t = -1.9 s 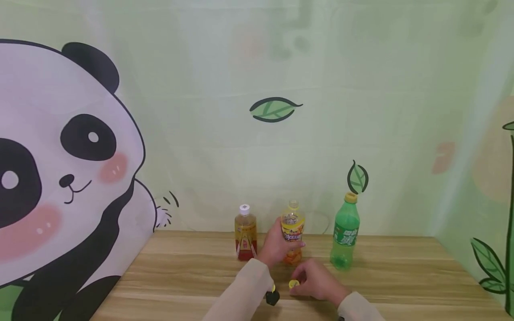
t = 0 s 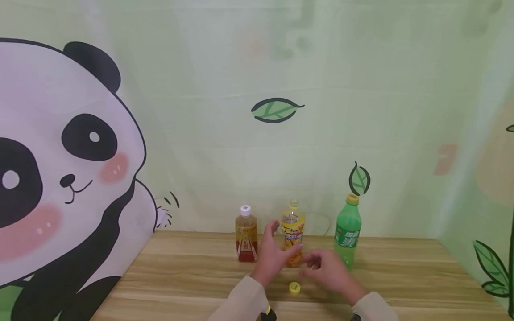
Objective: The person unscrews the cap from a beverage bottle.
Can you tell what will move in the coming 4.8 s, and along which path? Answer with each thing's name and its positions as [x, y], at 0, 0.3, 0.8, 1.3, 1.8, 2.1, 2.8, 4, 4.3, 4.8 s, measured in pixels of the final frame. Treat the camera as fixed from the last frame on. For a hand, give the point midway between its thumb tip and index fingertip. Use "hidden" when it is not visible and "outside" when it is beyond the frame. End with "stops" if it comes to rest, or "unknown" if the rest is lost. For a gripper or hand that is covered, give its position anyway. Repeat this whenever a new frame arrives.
green soda bottle: [347, 234] [347, 234] [347, 234] [347, 234] [347, 234] [346, 236] [347, 236] [332, 250] [323, 258] [315, 266]
orange-yellow soda bottle cap: [353, 199] [353, 199] [353, 199] [353, 199] [353, 199] [353, 199] [352, 200] [338, 205] [330, 212] [318, 219]
left hand: [284, 225] [282, 226] [304, 238] [325, 245] [328, 240] [331, 235] [342, 234] [333, 246] [324, 253] [317, 259]
right hand: [294, 258] [302, 247] [317, 227] [342, 204] [342, 193] [339, 193] [338, 195] [321, 201] [312, 208] [303, 214]

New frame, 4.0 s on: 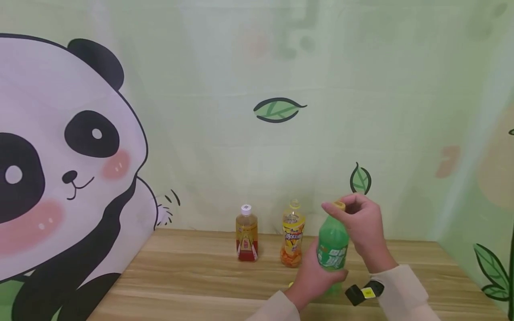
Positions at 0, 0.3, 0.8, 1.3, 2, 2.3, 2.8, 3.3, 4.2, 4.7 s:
green soda bottle: [333, 251] [323, 258] [315, 266] [309, 271] [306, 273] [304, 272] stops
orange-yellow soda bottle cap: [339, 206] [331, 212] [319, 219] [313, 222] [308, 224] [307, 223] [305, 220] stops
left hand: [333, 247] [324, 254] [317, 260] [312, 267] [311, 268] [308, 268] [306, 266] stops
right hand: [322, 202] [313, 208] [304, 214] [300, 218] [296, 220] [293, 220] [291, 215] [292, 214] [290, 218] [288, 216]

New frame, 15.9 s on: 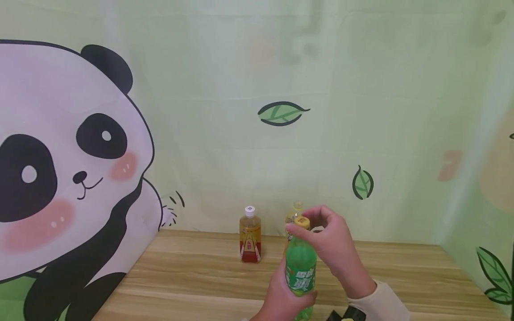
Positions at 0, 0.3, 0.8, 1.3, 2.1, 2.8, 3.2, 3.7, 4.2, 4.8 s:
green soda bottle: [300, 270] [300, 271] [300, 271] [299, 271] [300, 271] [306, 264] [314, 255] [327, 243] [333, 238] [337, 237]
orange-yellow soda bottle cap: [302, 222] [301, 222] [300, 222] [301, 222] [301, 221] [319, 220] [335, 235] [344, 264] [343, 286] [342, 298]
left hand: [305, 262] [305, 264] [304, 265] [304, 264] [304, 265] [310, 257] [315, 249] [323, 240] [329, 236] [330, 232]
right hand: [289, 216] [287, 217] [288, 215] [289, 216] [289, 216] [306, 214] [321, 227] [331, 257] [330, 278] [330, 291]

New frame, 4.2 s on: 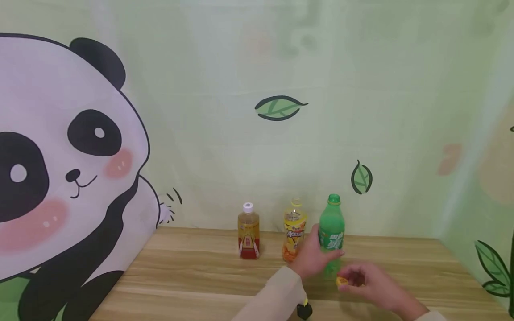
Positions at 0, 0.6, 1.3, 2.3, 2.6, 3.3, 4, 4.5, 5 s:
orange-yellow soda bottle cap: [342, 282] [341, 293] stops
left hand: [328, 232] [329, 228] [331, 229] [315, 244] [313, 250] [275, 242] [248, 233] [245, 225] [248, 221]
right hand: [329, 274] [329, 287] [330, 288] [323, 274] [317, 269] [294, 255] [276, 244] [260, 229] [250, 214]

